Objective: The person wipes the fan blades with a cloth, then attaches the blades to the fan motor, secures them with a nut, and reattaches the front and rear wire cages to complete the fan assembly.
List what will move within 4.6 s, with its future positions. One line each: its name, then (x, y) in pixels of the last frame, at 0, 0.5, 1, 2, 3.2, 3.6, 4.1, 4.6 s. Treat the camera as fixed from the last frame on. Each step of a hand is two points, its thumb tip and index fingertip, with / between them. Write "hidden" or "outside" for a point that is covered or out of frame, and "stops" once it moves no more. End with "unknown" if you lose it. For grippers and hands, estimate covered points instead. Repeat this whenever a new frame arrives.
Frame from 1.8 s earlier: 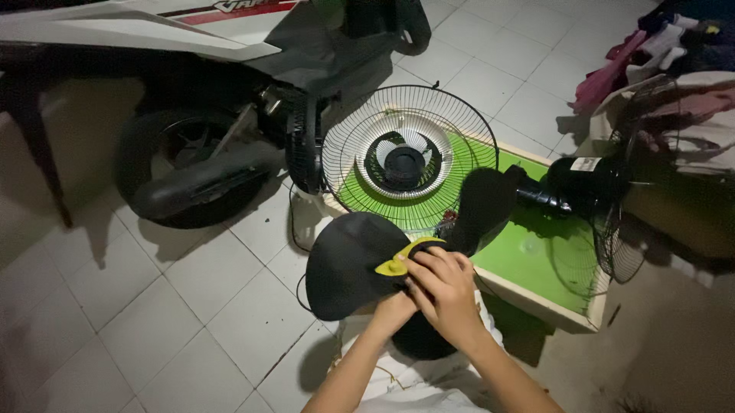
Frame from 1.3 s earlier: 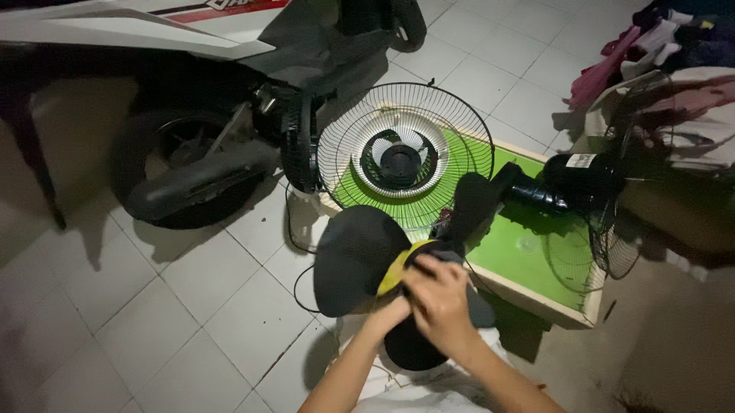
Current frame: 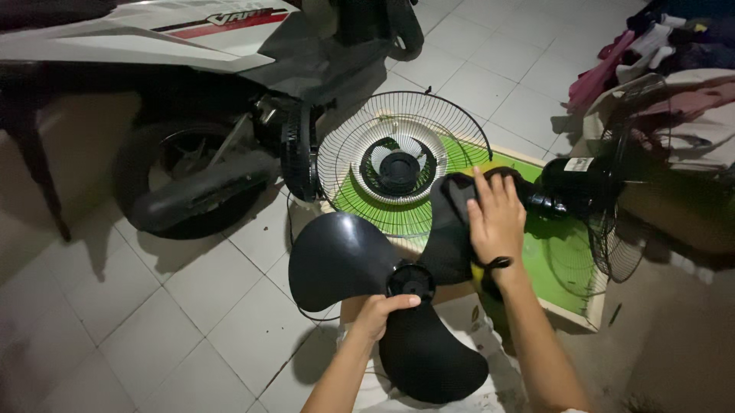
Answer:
black three-blade fan propeller: (410, 285) (410, 283) (390, 261) (385, 249) (395, 262) (393, 265) (413, 292) (420, 305)
gray and yellow cloth: (485, 212) (480, 231) (538, 245) (429, 273) (443, 284) (488, 260) (491, 192) (485, 217)
left hand: (411, 301)/(416, 296) (412, 300)/(416, 296) (391, 265)/(400, 265) (370, 256)/(398, 248) (380, 268)/(392, 262) (382, 266)/(383, 287) (404, 279)/(411, 266) (415, 297)/(421, 282)
right hand: (470, 202)/(478, 169) (485, 195)/(487, 178) (575, 236)/(562, 225) (416, 299)/(415, 276) (433, 291)/(440, 263) (520, 244)/(511, 239) (478, 216)/(483, 188) (478, 243)/(477, 212)

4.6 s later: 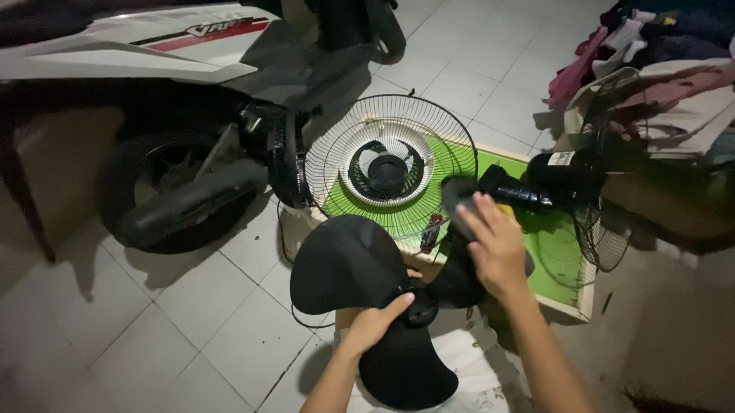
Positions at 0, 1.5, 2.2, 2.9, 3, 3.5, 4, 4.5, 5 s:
black three-blade fan propeller: (413, 305) (402, 278) (400, 256) (393, 257) (395, 256) (383, 252) (389, 260) (397, 274) (411, 265)
gray and yellow cloth: (473, 216) (452, 236) (432, 258) (424, 282) (424, 293) (454, 280) (461, 260) (420, 288) (440, 267)
left hand: (408, 298)/(414, 282) (394, 269)/(398, 264) (385, 258)/(382, 238) (406, 274)/(413, 269) (403, 272)/(410, 266) (398, 267)/(395, 251) (401, 279)/(392, 251) (391, 287)/(392, 259) (423, 283)/(423, 250)
right hand: (468, 241)/(465, 210) (437, 282)/(443, 239) (422, 304)/(428, 260) (405, 294)/(423, 252) (418, 290)/(433, 255) (463, 291)/(477, 271) (483, 255)/(486, 232) (420, 289)/(430, 257) (459, 270)/(463, 252)

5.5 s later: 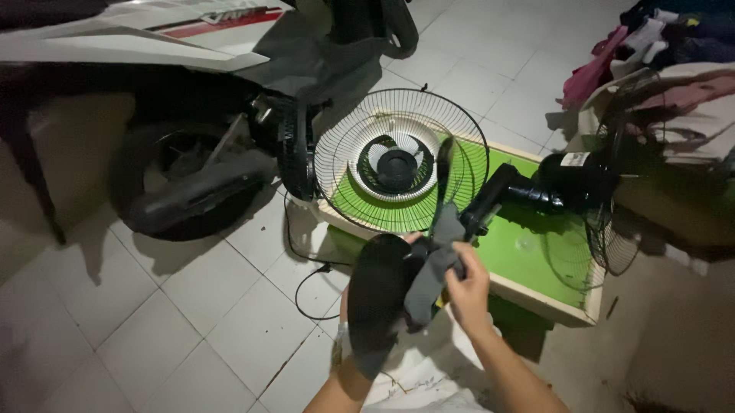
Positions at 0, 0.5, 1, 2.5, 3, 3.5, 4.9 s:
black three-blade fan propeller: (413, 262) (420, 259) (412, 266) (406, 269) (397, 256) (406, 260) (416, 277)
gray and yellow cloth: (436, 266) (424, 274) (422, 264) (384, 272) (395, 258) (364, 261) (454, 245)
left hand: (419, 274)/(423, 244) (427, 268)/(425, 240) (412, 283)/(403, 244) (422, 290)/(407, 258) (418, 259)/(408, 232) (419, 263)/(408, 235) (424, 304)/(410, 248)
right hand: (448, 268)/(451, 245) (423, 264)/(418, 234) (424, 274)/(422, 249) (398, 281)/(376, 261) (429, 253)/(406, 243) (372, 270)/(372, 229) (449, 252)/(446, 225)

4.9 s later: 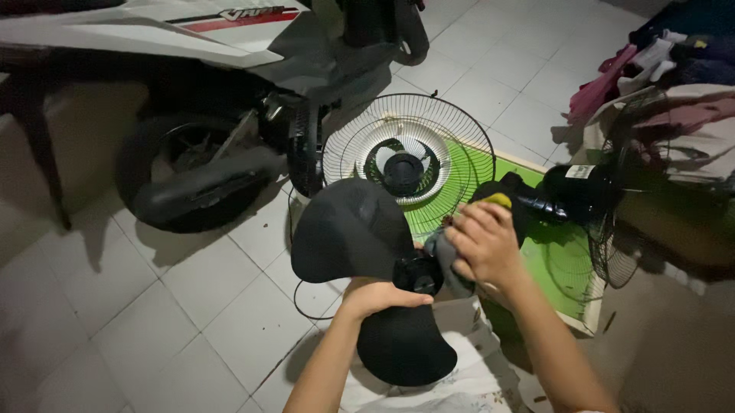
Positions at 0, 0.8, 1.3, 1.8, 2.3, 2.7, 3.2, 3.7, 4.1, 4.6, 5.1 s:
black three-blade fan propeller: (418, 276) (404, 282) (395, 271) (394, 257) (391, 241) (386, 240) (434, 213) (405, 242) (406, 265) (415, 279) (418, 270)
gray and yellow cloth: (457, 247) (452, 221) (483, 235) (446, 264) (408, 267) (422, 262) (487, 258) (466, 272) (415, 238) (425, 252) (451, 254)
left hand: (425, 304)/(413, 248) (410, 307)/(413, 259) (412, 288)/(400, 251) (413, 270)/(392, 236) (375, 246)/(386, 237) (388, 253)/(387, 236) (393, 252)/(382, 243) (417, 263)/(421, 251) (422, 282)/(422, 266) (420, 290)/(424, 280) (427, 288)/(430, 276)
right hand: (452, 253)/(449, 227) (469, 241)/(460, 206) (486, 244)/(488, 227) (458, 263)/(454, 258) (405, 312)/(412, 259) (434, 296)/(424, 276) (483, 272)/(491, 255) (472, 277)/(479, 263) (427, 299)/(428, 256) (426, 298)/(432, 270) (460, 270)/(460, 248)

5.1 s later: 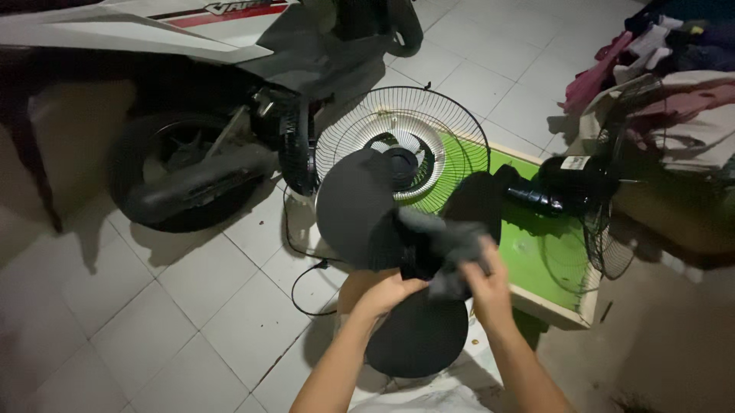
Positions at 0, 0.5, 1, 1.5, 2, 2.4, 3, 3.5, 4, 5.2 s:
black three-blade fan propeller: (416, 266) (418, 279) (436, 302) (422, 282) (421, 290) (416, 275) (410, 263) (405, 272) (397, 271) (383, 225)
gray and yellow cloth: (448, 250) (419, 242) (421, 198) (396, 242) (405, 241) (404, 258) (505, 253) (461, 227) (458, 232) (466, 230)
left hand: (425, 284)/(428, 272) (432, 299)/(432, 279) (446, 331)/(434, 291) (416, 289)/(415, 264) (438, 300)/(424, 263) (423, 279)/(424, 257) (423, 292)/(433, 278) (413, 306)/(418, 295) (405, 302)/(411, 294) (400, 243)/(401, 238)
right hand: (458, 267)/(458, 245) (419, 276)/(415, 241) (402, 249)/(403, 196) (378, 303)/(380, 248) (400, 236)/(407, 194) (401, 286)/(395, 253) (542, 245)/(526, 227) (454, 234)/(459, 196) (448, 237)/(449, 200) (488, 263)/(472, 232)

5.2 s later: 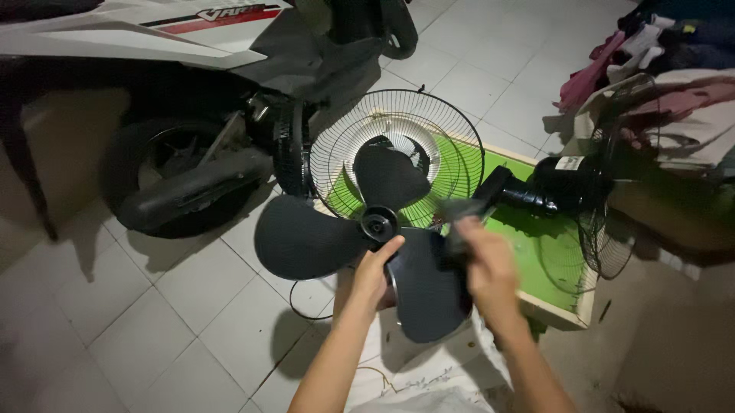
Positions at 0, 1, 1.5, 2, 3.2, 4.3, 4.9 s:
black three-blade fan propeller: (378, 225) (332, 224) (357, 223) (402, 227) (406, 246) (389, 240) (397, 237)
gray and yellow cloth: (459, 227) (452, 239) (423, 204) hidden (387, 212) (387, 212) hidden
black fan motor body with rear wire cage: (566, 184) (566, 184) (566, 184) (566, 184) (565, 191) (578, 198) (617, 246)
left hand: (395, 242)/(396, 237) (329, 228)/(339, 221) (352, 224)/(360, 220) (396, 228)/(404, 225) (392, 242)/(399, 237) (371, 240)/(378, 232) (378, 234)/(394, 226)
right hand: (482, 259)/(465, 229) (473, 241)/(469, 226) (438, 202)/(437, 192) (530, 265)/(522, 258) (586, 267)/(605, 271) (592, 217)/(608, 225) (666, 208)/(670, 229)

